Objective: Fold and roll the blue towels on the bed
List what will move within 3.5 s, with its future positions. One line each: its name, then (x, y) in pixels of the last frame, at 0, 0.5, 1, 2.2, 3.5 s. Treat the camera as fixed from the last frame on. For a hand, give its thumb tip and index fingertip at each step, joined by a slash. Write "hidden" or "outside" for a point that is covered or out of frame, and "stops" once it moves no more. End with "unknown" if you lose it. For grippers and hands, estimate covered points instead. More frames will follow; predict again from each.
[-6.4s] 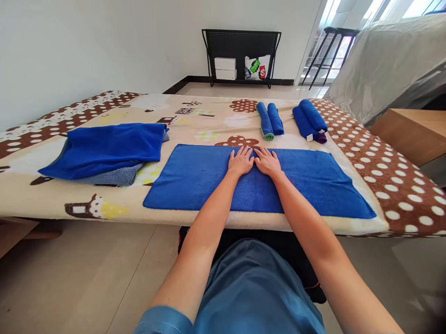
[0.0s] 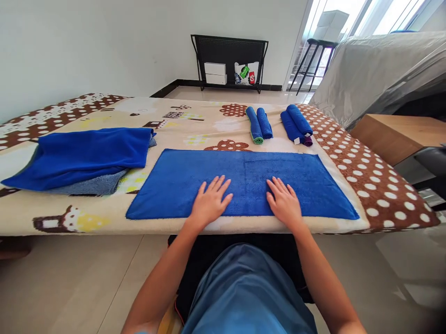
left hand: (228, 194)/(228, 180) (149, 198)/(148, 184) (238, 163)/(239, 154) (165, 175)/(162, 166) (247, 152)/(246, 152)
right hand: (269, 193)/(267, 178) (332, 198)/(332, 188) (243, 166)/(240, 157) (317, 168)/(315, 163) (251, 225)/(244, 221)

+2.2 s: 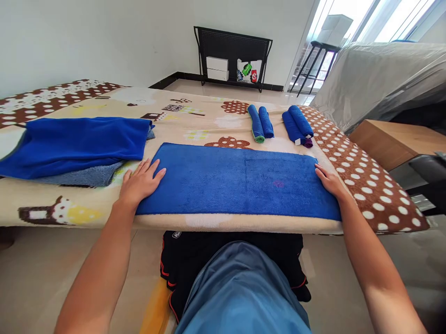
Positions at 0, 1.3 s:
left hand: (163, 170)/(160, 161) (248, 151)/(247, 151)
right hand: (316, 170)/(314, 165) (251, 224)/(244, 220)

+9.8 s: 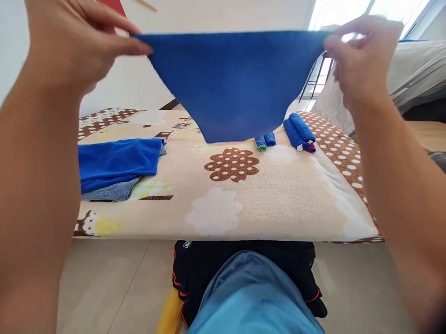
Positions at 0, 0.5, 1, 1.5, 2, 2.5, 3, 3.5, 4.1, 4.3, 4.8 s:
blue towel with a small pink mark: hidden (235, 179) (236, 187) stops

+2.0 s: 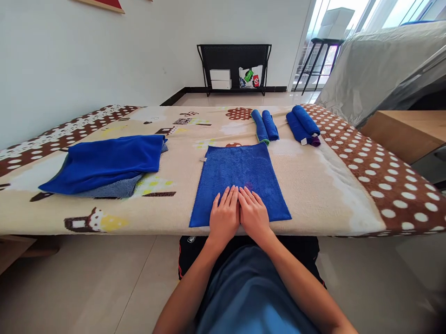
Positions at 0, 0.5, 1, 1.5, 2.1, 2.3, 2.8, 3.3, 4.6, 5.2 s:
left hand: (237, 204)/(240, 189) (223, 220)/(224, 200) (213, 212)/(222, 201) (233, 160)/(233, 152) (217, 153)/(214, 148) (227, 150)/(227, 143) (224, 153)/(220, 148) (234, 158)/(233, 151) (243, 217)/(248, 199) (196, 232)/(206, 219)
right hand: (241, 204)/(235, 192) (263, 219)/(260, 201) (266, 201)/(260, 194) (242, 160)/(241, 152) (260, 151)/(263, 152) (246, 151)/(245, 151) (252, 152)/(252, 148) (239, 158)/(237, 153) (248, 219)/(241, 204) (287, 228)/(275, 216)

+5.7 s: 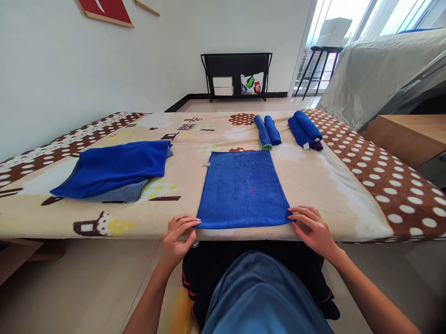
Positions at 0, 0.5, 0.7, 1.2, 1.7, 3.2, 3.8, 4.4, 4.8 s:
left hand: (194, 229)/(201, 225) (191, 230)/(196, 229) (193, 230)/(196, 230) (198, 224)/(198, 222) (204, 223)/(203, 224) (229, 238)/(242, 224) (202, 232)/(213, 220) (198, 219)/(199, 220) (207, 214)/(210, 209)
right hand: (295, 223)/(288, 219) (299, 223)/(294, 222) (299, 224)/(295, 225) (295, 220)/(294, 216) (295, 227)/(288, 220) (281, 234)/(267, 221) (294, 226)/(287, 217) (293, 214)/(291, 214) (285, 213)/(281, 210)

